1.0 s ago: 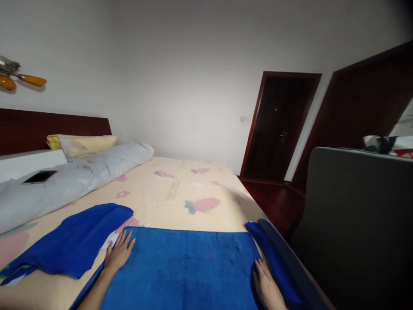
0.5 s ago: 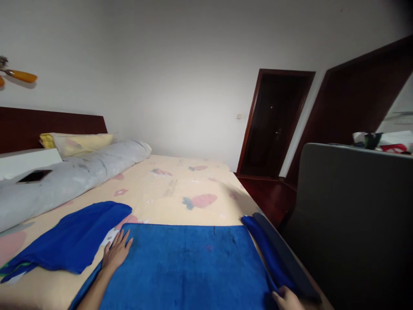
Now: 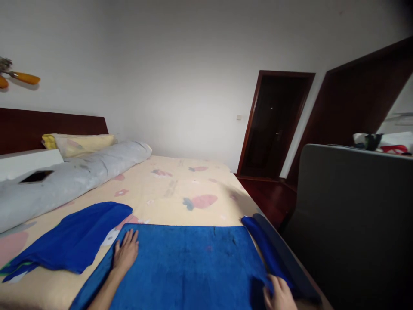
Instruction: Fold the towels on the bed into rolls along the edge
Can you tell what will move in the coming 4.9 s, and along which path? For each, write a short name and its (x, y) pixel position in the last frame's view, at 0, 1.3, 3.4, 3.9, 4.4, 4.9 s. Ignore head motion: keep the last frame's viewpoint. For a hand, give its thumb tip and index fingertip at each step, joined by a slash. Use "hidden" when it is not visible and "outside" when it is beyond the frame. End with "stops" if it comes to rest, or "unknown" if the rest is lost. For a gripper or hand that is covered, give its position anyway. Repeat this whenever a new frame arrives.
cerulean blue towel: (184, 260) (186, 256) (186, 256) (184, 255) (190, 242) (194, 234)
left hand: (136, 242)/(138, 232) (160, 233)/(159, 224) (186, 227)/(188, 225) (190, 224)/(188, 220) (183, 196)/(182, 197) (169, 186)/(170, 182)
right hand: (266, 282)/(264, 275) (219, 237)/(220, 228) unknown

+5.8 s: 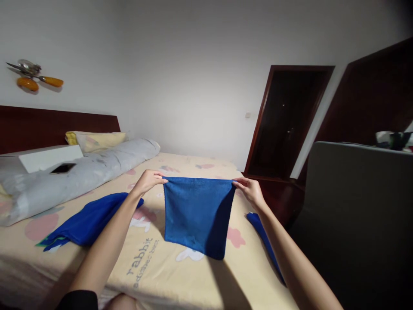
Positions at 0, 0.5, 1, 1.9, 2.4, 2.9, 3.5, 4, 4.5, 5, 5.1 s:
cerulean blue towel: (197, 214) (196, 213) (198, 202) (194, 215) (194, 234) (193, 241) stops
left hand: (169, 181)/(167, 179) (166, 182)/(163, 182) (174, 164)/(170, 169) (167, 219)/(165, 223) (161, 257)/(161, 259) (167, 262)/(174, 253) (179, 263)/(178, 245) (187, 254)/(198, 237) (177, 231)/(176, 219) (196, 227)/(198, 220) (194, 225)/(195, 217)
right hand: (232, 181)/(232, 182) (230, 181)/(233, 185) (230, 168)/(233, 174) (228, 225)/(228, 232) unknown

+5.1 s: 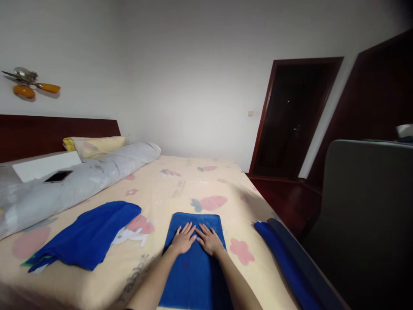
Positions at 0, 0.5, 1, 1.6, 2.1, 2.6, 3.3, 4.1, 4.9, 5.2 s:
left hand: (195, 236)/(196, 227) (182, 224)/(180, 216) (175, 228)/(174, 219) (185, 286)/(191, 265) (155, 300)/(165, 291) (155, 282)/(158, 283) (181, 291)/(193, 273) (153, 279)/(170, 270) (149, 286)/(156, 279) (165, 294)/(179, 274)
right hand: (196, 238)/(195, 228) (207, 227)/(212, 219) (211, 231)/(216, 223) (205, 280)/(205, 259) (233, 308)/(223, 297) (234, 288)/(229, 290) (205, 288)/(197, 273) (228, 288)/(219, 274) (232, 287)/(228, 286) (222, 292)/(212, 272)

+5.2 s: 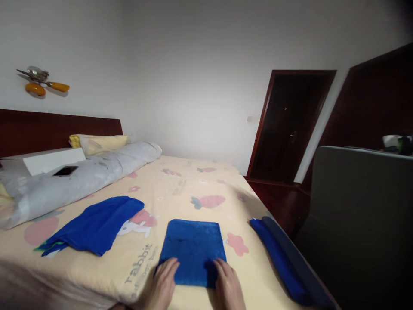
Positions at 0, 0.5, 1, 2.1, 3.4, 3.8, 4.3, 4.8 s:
cerulean blue towel: (193, 251) (192, 253) (194, 249) (194, 244) (192, 255) (192, 255) (191, 264) (191, 261)
left hand: (167, 279)/(180, 263) (166, 284)/(177, 266) (156, 267)/(166, 258) (160, 264)/(176, 251) (177, 277)/(188, 257) (156, 273)/(170, 258) (156, 261)/(160, 261) (185, 277)/(193, 255)
right hand: (220, 279)/(210, 262) (222, 288)/(215, 268) (227, 274)/(222, 270) (223, 268)/(215, 254) (209, 278)/(200, 259) (224, 276)/(218, 262) (224, 260)/(222, 251) (197, 276)/(190, 257)

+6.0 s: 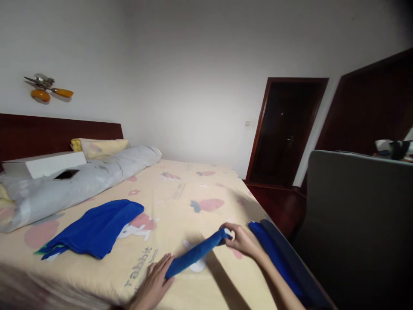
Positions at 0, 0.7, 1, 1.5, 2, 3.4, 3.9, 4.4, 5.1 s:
cerulean blue towel: (197, 253) (258, 245) (260, 234) (256, 233) (255, 249) stops
royal blue towel: (97, 228) (97, 228) (97, 228) (97, 228) (97, 228) hidden (147, 250) (166, 265) (171, 264)
right hand: (229, 239)/(220, 234) (260, 217)/(255, 211) (262, 203)/(258, 200) (268, 241)/(259, 237) (278, 298)/(266, 281) (270, 304)/(269, 285) (271, 304)/(268, 285) (210, 273)/(207, 266) (199, 249)/(196, 250)

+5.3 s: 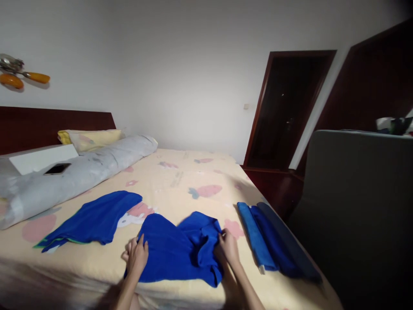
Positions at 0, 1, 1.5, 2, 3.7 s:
royal blue towel: (181, 250) (188, 253) (189, 244) (187, 226) (182, 244)
left hand: (143, 241)/(144, 235) (151, 219)/(153, 220) (145, 210)/(144, 209) (142, 210)/(137, 204) (92, 266)/(99, 262)
right hand: (221, 234)/(218, 236) (216, 217)/(217, 219) unknown

